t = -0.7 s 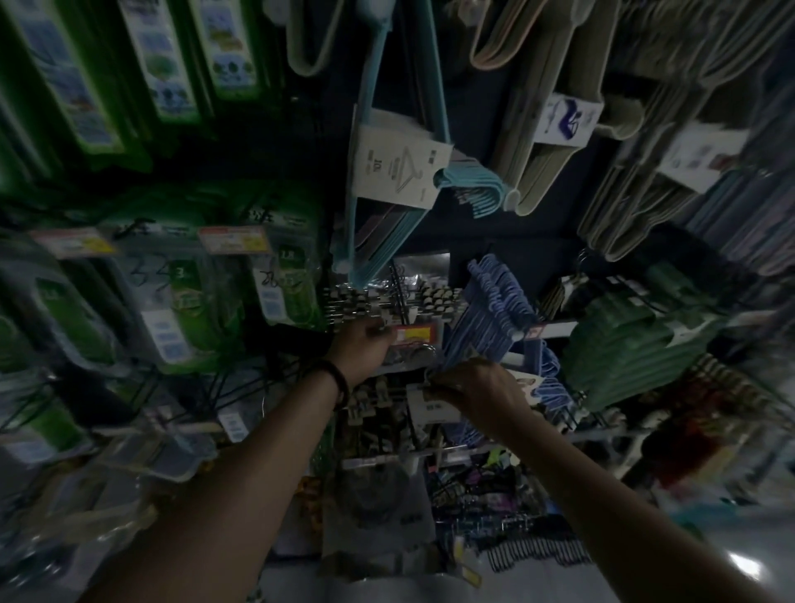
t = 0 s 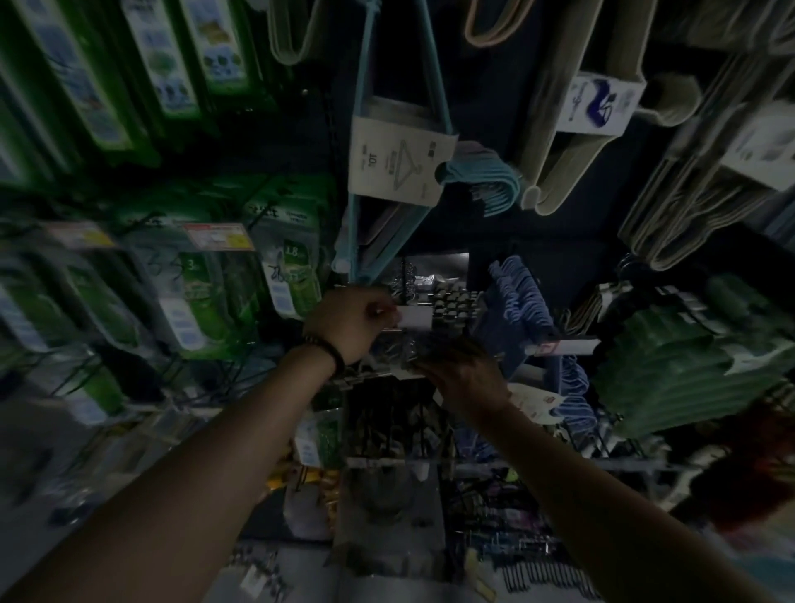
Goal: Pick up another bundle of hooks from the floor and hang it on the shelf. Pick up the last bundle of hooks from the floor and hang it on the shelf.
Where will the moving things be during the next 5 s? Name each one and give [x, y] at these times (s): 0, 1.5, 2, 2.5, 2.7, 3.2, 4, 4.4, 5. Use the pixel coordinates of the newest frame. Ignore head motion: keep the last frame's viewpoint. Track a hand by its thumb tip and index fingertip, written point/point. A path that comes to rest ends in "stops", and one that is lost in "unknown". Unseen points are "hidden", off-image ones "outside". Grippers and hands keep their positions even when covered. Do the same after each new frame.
bundle of metal clip hooks with white label: [255, 579] [255, 579] [255, 579] [255, 579] [245, 580] [239, 592] [71, 524] [105, 491] [351, 414]
price tag holder with red and yellow label: [409, 318] [407, 342] stops
left hand: [400, 312]/[398, 314] [348, 450]/[347, 450] outside outside outside outside [76, 538]/[81, 520] [125, 490]/[144, 473] [324, 412]/[305, 408]
right hand: [422, 368]/[415, 360] [383, 405]/[384, 402] outside outside [252, 593]/[266, 573] outside/[252, 600] [112, 513]/[108, 503] [142, 493]/[130, 477] [383, 413]/[379, 394]

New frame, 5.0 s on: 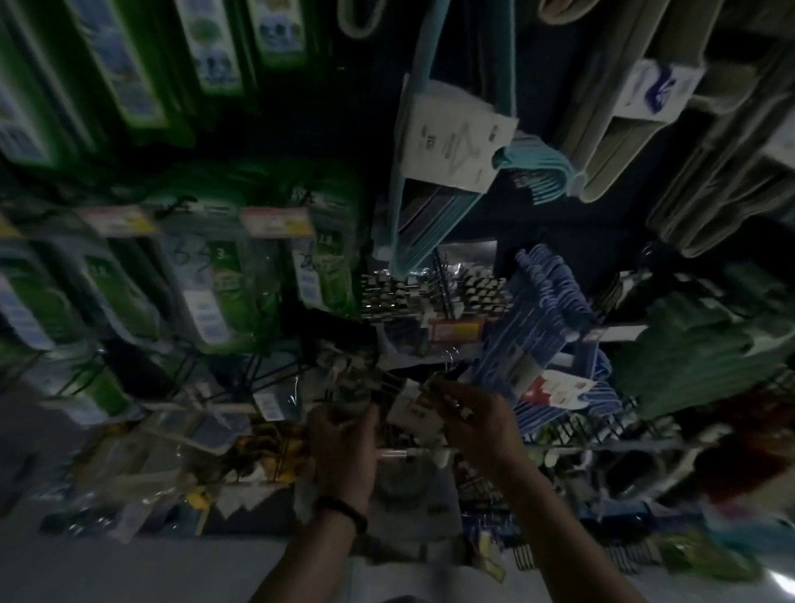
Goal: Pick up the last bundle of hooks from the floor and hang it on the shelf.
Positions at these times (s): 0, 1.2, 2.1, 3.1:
bundle of metal clip hooks with white label: [407, 405] [445, 343] [452, 294] [451, 301]
price tag holder with red and yellow label: [456, 331] [459, 307] [453, 332] [453, 332]
left hand: [378, 404]/[358, 400] [457, 303]/[448, 305] [433, 380]/[409, 329] [433, 380]/[426, 362]
right hand: [436, 403]/[430, 384] [477, 350]/[461, 326] [476, 325]/[483, 296] [482, 384]/[478, 348]

